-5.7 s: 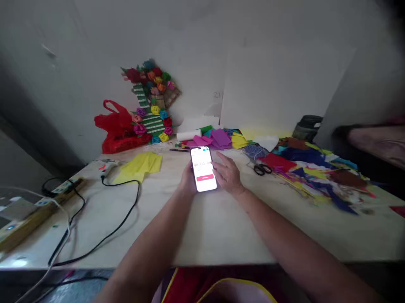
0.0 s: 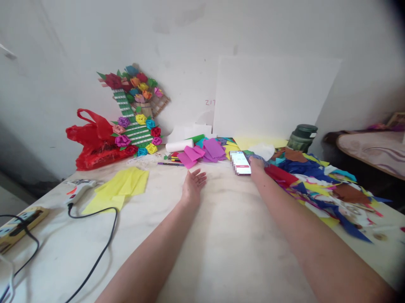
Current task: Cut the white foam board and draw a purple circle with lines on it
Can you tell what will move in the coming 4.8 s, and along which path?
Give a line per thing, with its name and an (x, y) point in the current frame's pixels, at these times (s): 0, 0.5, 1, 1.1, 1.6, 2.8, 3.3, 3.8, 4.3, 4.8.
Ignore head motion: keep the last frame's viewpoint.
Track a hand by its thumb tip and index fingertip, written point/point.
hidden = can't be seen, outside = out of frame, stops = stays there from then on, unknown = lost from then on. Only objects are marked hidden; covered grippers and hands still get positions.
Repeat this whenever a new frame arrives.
stack of yellow paper sheets: (120, 188) (120, 188) (120, 188) (120, 188) (120, 188) (129, 187) (123, 181) (123, 175) (136, 185) (137, 185)
left hand: (189, 171)/(200, 170) (189, 171)/(201, 170) (190, 169)/(196, 169) (190, 168)/(193, 169) (152, 171)/(150, 170) (105, 191)/(112, 185) unknown

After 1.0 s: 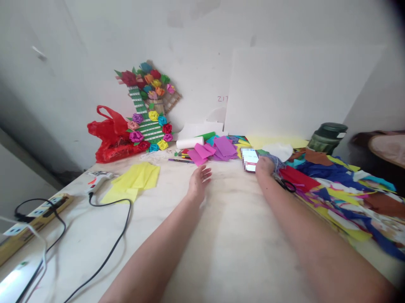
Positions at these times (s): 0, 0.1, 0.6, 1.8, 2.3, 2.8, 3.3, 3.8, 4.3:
stack of yellow paper sheets: (134, 181) (134, 181) (134, 181) (141, 180) (137, 175) (136, 169) (148, 179) stops
left hand: (201, 166)/(206, 167) (201, 166)/(203, 166) (163, 167)/(162, 165) (121, 183)/(127, 177) unknown
right hand: (262, 158)/(259, 158) (261, 158)/(259, 157) (209, 171)/(206, 166) (135, 202)/(128, 195) (133, 169)/(124, 163) (142, 173)/(137, 168) (156, 178)/(155, 171) (153, 181)/(155, 173) (156, 179)/(160, 171)

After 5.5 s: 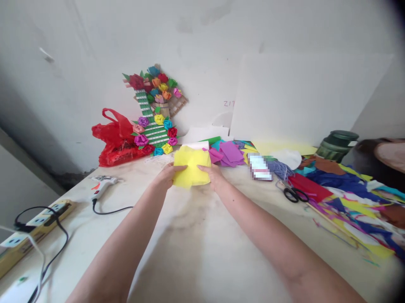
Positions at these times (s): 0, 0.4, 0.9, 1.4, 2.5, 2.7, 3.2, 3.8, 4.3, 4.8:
stack of yellow paper sheets: (191, 167) (197, 169) (195, 172) (193, 176) (172, 161) (148, 158) (136, 164) (133, 169) stops
left hand: (188, 168)/(187, 164) (193, 168)/(193, 166) (187, 168)/(187, 169) (187, 173)/(188, 173) (164, 164)/(163, 163) (144, 164)/(141, 162) (132, 169)/(127, 169) (160, 159)/(152, 153) (207, 180)/(208, 171) (219, 169)/(212, 160)
right hand: (198, 167)/(199, 162) (204, 169)/(204, 165) (202, 173)/(203, 169) (199, 176)/(199, 172) (200, 173)/(199, 172) (191, 181)/(191, 179) (188, 185)/(188, 182) (190, 185)/(188, 182) (212, 174)/(210, 165) (224, 159)/(222, 155)

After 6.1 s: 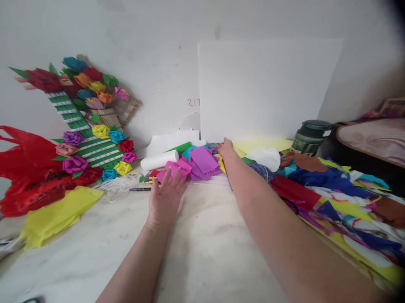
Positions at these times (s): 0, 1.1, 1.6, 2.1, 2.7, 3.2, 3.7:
white foam board: (263, 91) (262, 65) (149, 53) (112, 166) (181, 165) (163, 219) (160, 251)
left hand: (156, 177)/(172, 167) (157, 178)/(175, 170) (139, 186)/(148, 177) (83, 245)/(91, 231) (78, 244)/(46, 237) (200, 263)/(192, 230) (181, 257)/(195, 222)
right hand: (224, 138)/(221, 137) (228, 127)/(226, 131) (201, 170)/(204, 170) (222, 176)/(214, 171) (240, 198)/(243, 182) (230, 207)/(230, 196) (222, 217)/(222, 199)

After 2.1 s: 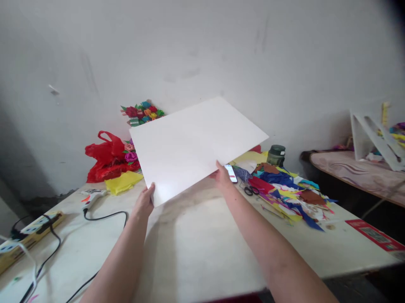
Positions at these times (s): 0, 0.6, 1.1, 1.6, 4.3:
white foam board: (193, 145) (202, 153) (199, 162) (198, 168) (180, 115)
left hand: (154, 185)/(156, 182) (158, 180)/(145, 177) (204, 198)/(202, 184) (195, 197)/(203, 183) (156, 154)/(153, 151)
right hand: (216, 162)/(213, 162) (225, 175)/(227, 170) (220, 180)/(221, 176) (215, 181)/(216, 177) unknown

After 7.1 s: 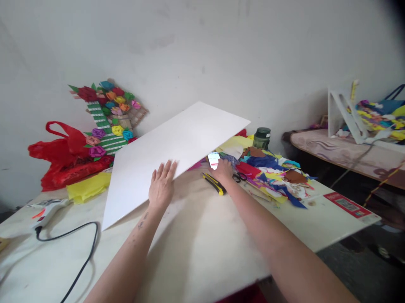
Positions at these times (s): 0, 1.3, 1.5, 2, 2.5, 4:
smartphone: (215, 161) (233, 145) (237, 147) (240, 151) (243, 157) (243, 157)
white foam board: (171, 151) (172, 150) (173, 155) (176, 156) (174, 148) (167, 172)
yellow and black utility knife: (215, 184) (215, 184) (215, 184) (215, 184) (212, 182) (214, 199)
left hand: (169, 179)/(176, 162) (172, 176)/(177, 159) (172, 178)/(179, 163) (173, 181)/(181, 166) (170, 178)/(177, 161) (170, 201)/(175, 186)
right hand: (209, 168)/(219, 162) (230, 153)/(239, 144) (235, 154)/(243, 146) (241, 153)/(240, 150) (211, 183)/(209, 177) (209, 203)/(196, 198)

